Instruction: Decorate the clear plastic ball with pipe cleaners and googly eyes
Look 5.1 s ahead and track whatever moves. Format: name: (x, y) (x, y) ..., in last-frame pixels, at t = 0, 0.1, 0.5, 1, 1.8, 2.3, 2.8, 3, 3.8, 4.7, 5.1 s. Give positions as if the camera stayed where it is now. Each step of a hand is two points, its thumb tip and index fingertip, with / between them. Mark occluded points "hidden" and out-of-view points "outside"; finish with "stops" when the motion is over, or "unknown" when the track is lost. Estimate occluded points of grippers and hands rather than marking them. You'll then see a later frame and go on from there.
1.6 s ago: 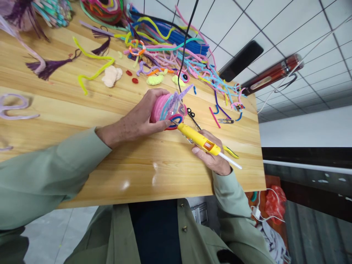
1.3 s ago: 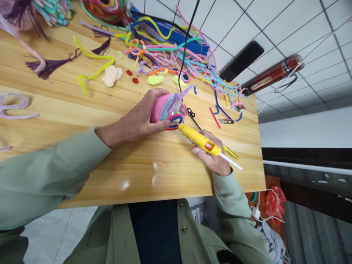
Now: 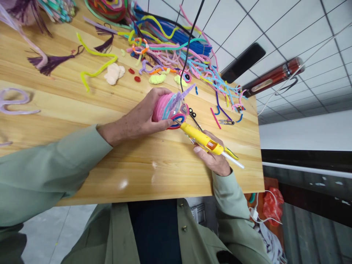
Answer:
yellow hot glue gun: (202, 139) (202, 138) (203, 138) (206, 137) (206, 136) stops

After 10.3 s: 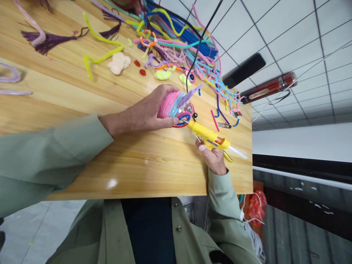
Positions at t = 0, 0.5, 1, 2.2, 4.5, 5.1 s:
yellow hot glue gun: (209, 135) (209, 136) (209, 137) (264, 137) (264, 146) (264, 146)
left hand: (179, 127)/(181, 93) (180, 127)/(180, 93) (180, 125)/(180, 92) (178, 124)/(169, 92) (173, 120)/(176, 90) (179, 117)/(179, 87)
right hand: (198, 145)/(194, 146) (197, 145)/(194, 145) (196, 145)/(193, 145) (262, 135)/(261, 135) (185, 115)/(175, 110) (185, 115)/(174, 112)

